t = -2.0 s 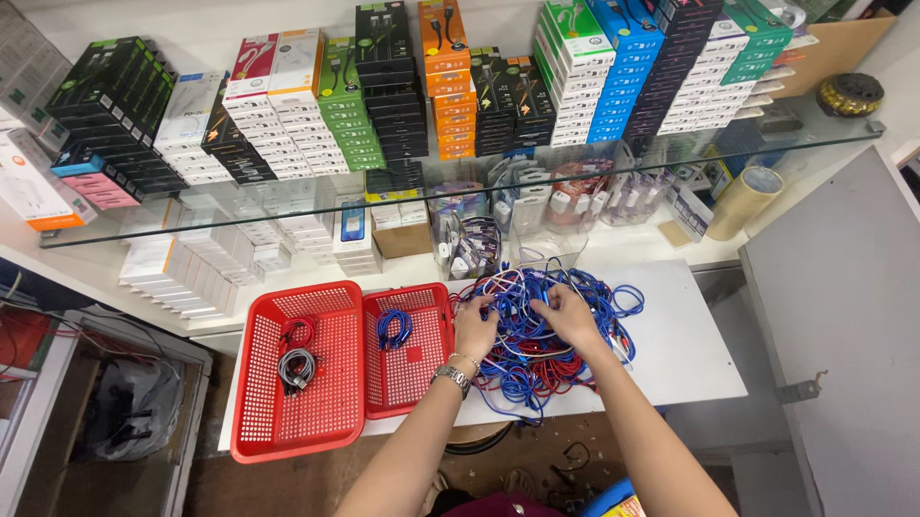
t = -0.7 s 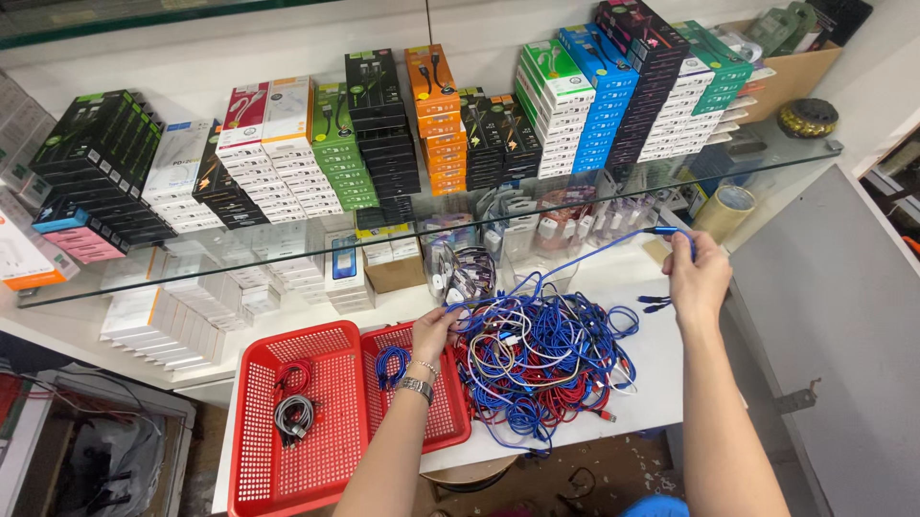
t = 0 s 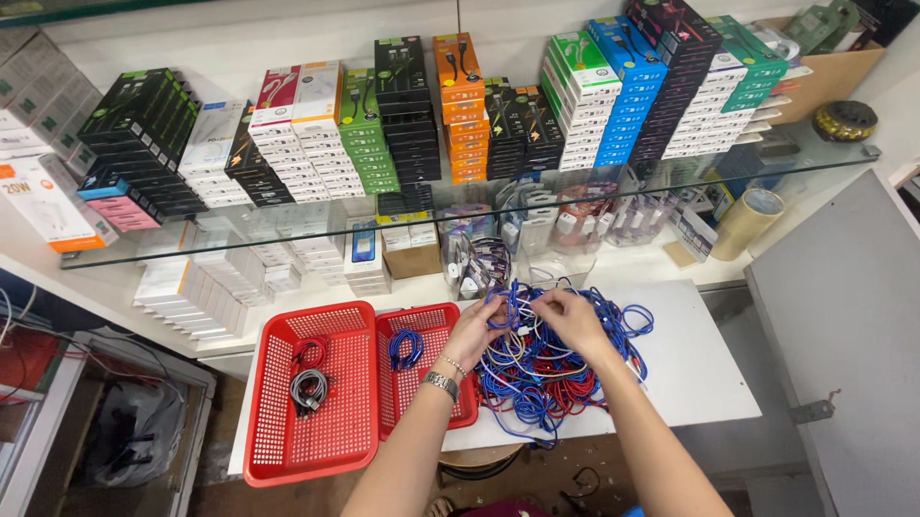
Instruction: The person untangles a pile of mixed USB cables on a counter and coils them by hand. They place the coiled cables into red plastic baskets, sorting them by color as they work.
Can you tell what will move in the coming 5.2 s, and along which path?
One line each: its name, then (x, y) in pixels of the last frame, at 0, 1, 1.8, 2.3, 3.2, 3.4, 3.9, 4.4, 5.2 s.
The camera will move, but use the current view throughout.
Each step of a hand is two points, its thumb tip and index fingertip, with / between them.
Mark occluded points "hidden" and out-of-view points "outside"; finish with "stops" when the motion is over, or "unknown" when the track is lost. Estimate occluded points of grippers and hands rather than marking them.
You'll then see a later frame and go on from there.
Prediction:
blue USB cable: (509, 304) (517, 298) (528, 289) (550, 288) (545, 298) (537, 294) (514, 303) (512, 301) (520, 298)
left hand: (497, 299)/(510, 300) (492, 301)/(494, 312) (448, 300)/(463, 299) (532, 329)/(518, 310) (503, 292)/(500, 279) (512, 299)/(517, 288) (500, 303)/(505, 289) (488, 302)/(506, 297) (504, 310)/(516, 297)
right hand: (536, 305)/(540, 300) (549, 295)/(553, 278) (611, 270)/(610, 272) (585, 275)/(582, 275) (666, 306)/(670, 308) (602, 312)/(609, 297) (546, 336)/(535, 341) (577, 285)/(572, 288) (541, 280)/(537, 281)

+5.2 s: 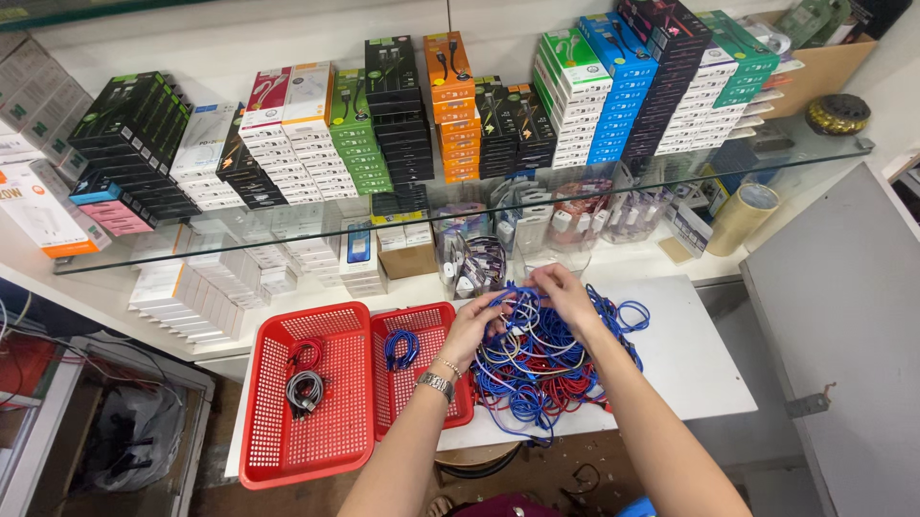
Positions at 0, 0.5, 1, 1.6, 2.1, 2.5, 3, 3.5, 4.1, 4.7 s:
blue USB cable: (515, 296) (518, 290) (549, 259) (538, 292) (468, 288) (472, 291) (532, 272) (506, 292) (547, 270) (480, 288)
left hand: (499, 308)/(511, 295) (504, 315)/(508, 303) (457, 288)/(461, 280) (449, 277)/(456, 265) (445, 280)/(450, 264) (451, 284)/(457, 266) (476, 310)/(489, 300) (514, 309)/(507, 286) (476, 281)/(475, 269) (457, 288)/(463, 283)
right hand: (536, 277)/(532, 278) (537, 266)/(533, 272) (659, 238)/(659, 225) (629, 307)/(622, 323) (510, 318)/(508, 312) (498, 315)/(490, 324) (581, 266)/(566, 273) (519, 293)/(515, 305) (602, 264)/(594, 263) (492, 300)/(485, 291)

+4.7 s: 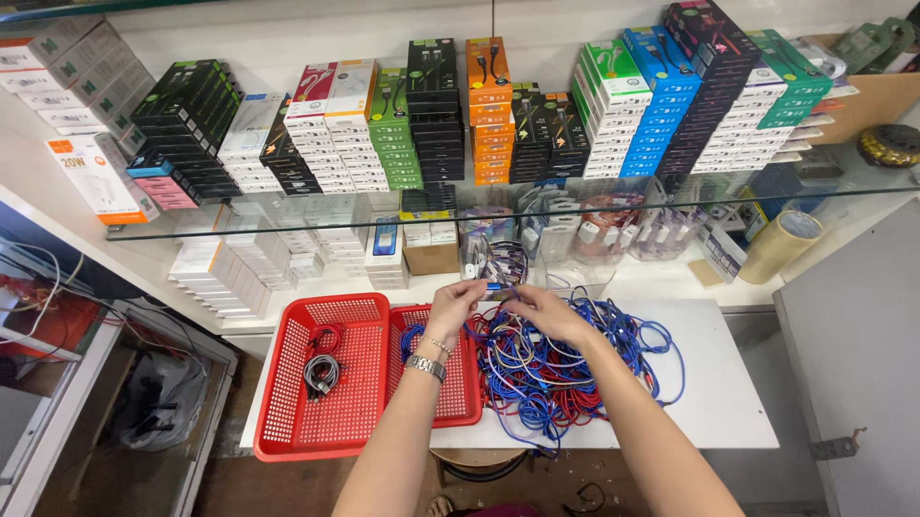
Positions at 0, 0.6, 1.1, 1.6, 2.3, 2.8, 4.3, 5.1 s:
blue USB cable: (503, 292) (511, 295) (519, 283) (470, 282) (506, 284) (533, 290) (529, 292) (513, 318)
left hand: (481, 289)/(486, 286) (425, 281)/(429, 276) (498, 292)/(511, 316) (471, 255)/(482, 257) (499, 261)/(512, 266) (515, 276)/(523, 291) (511, 281)/(519, 293) (500, 311)/(497, 327)
right hand: (514, 304)/(508, 295) (606, 305)/(622, 304) (558, 276)/(547, 284) (498, 345)/(488, 354) (526, 337)/(516, 338) (555, 297)/(545, 295) (571, 295)/(563, 285) (545, 306)/(532, 304)

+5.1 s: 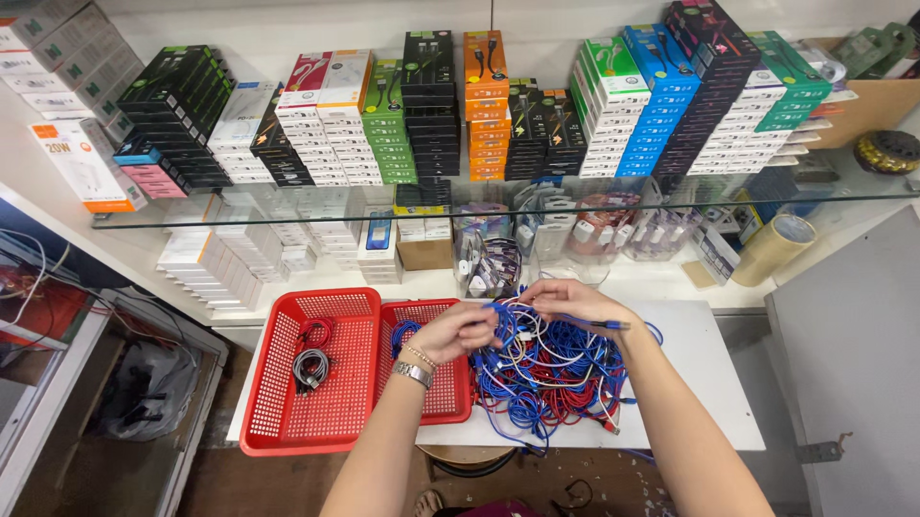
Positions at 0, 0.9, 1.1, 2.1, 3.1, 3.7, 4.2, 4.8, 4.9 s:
blue USB cable: (502, 317) (477, 289) (477, 297) (430, 317) (402, 324) (407, 331) stops
white USB cable: (535, 345) (535, 345) (535, 345) (535, 345) (535, 345) (483, 273) (534, 260) (523, 277) (528, 275)
left hand: (489, 310)/(486, 326) (479, 292)/(481, 302) (479, 292)/(484, 307) (409, 323)/(409, 317) (413, 340)/(410, 328) (499, 313)/(505, 310) (502, 284)/(519, 295) (473, 265)/(489, 253) (476, 271)/(492, 256)
right hand: (534, 305)/(522, 303) (479, 307)/(486, 300) (478, 311)/(483, 283) (449, 316)/(448, 312) (422, 328)/(430, 317) (533, 320)/(538, 305) (536, 302)/(538, 298) (567, 337)/(570, 333) (563, 335)/(564, 321)

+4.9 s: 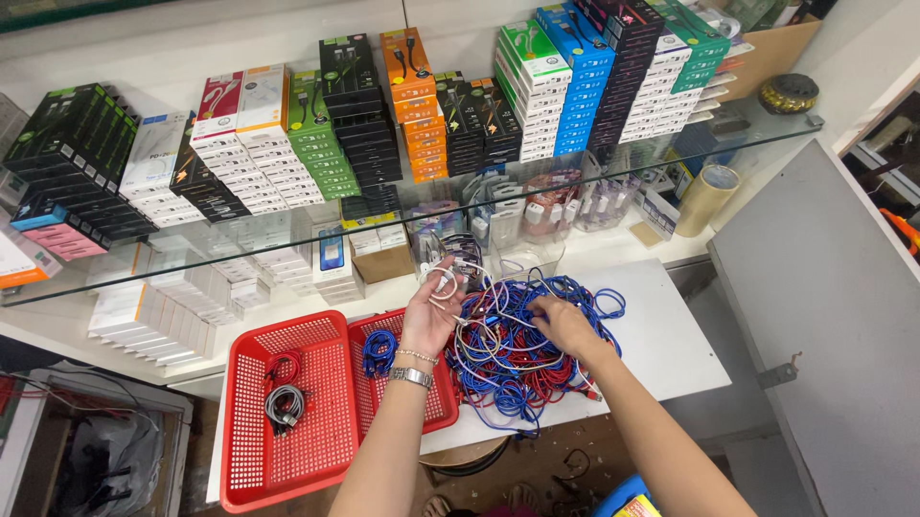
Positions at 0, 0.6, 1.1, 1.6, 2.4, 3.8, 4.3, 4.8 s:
white USB cable: (463, 297) (490, 277) (488, 284) (472, 293) (458, 321) (505, 303) (485, 321) (522, 307)
left hand: (437, 276)/(451, 258) (487, 310)/(494, 295) (471, 272)/(487, 278) (458, 264)/(475, 260) (460, 297)/(474, 311) (491, 304)/(496, 328) (484, 281)/(495, 293) (504, 282)/(523, 280)
right hand: (534, 322)/(532, 308) (554, 244)/(542, 250) (539, 308)/(523, 289) (499, 306)/(492, 309) (491, 293)/(484, 296) (544, 268)/(536, 275) (496, 342)/(491, 351) (527, 306)/(521, 318)

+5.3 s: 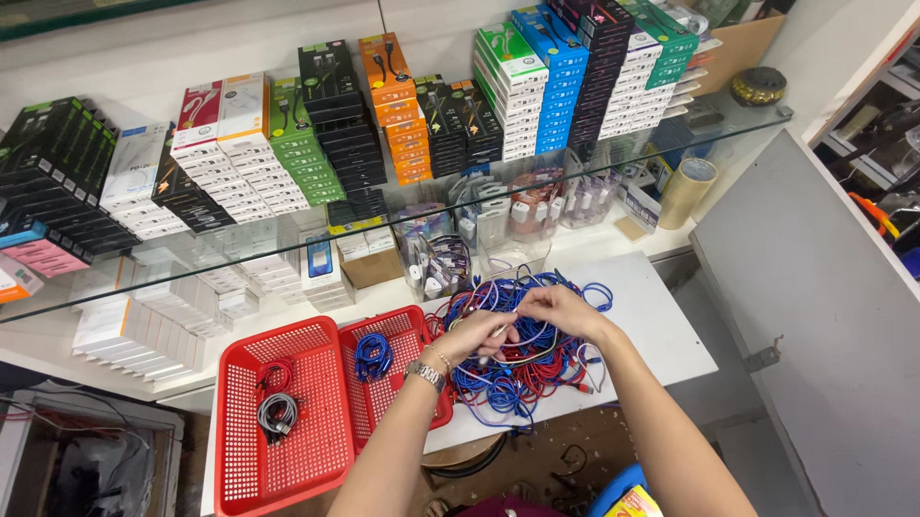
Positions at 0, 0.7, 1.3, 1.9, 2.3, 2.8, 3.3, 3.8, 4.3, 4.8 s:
white USB cable: (512, 325) (488, 322) (466, 294) (488, 300) (485, 308) (494, 301) (490, 298) (495, 298) (488, 301) (414, 332)
left hand: (510, 316)/(512, 340) (490, 303)/(487, 321) (479, 277)/(479, 289) (477, 276)/(493, 285) (482, 296)/(484, 315) (494, 305)/(492, 288) (485, 302)/(482, 282) (484, 294)/(480, 266) (483, 304)/(472, 286) (404, 339)/(398, 327)
right hand: (522, 309)/(519, 314) (503, 325)/(500, 330) (477, 337)/(477, 347) (501, 311)/(493, 319) (489, 315)/(490, 311) (503, 298)/(506, 301) (497, 298)/(499, 291) (523, 295)/(506, 289) (509, 300)/(503, 295) (433, 323)/(424, 317)

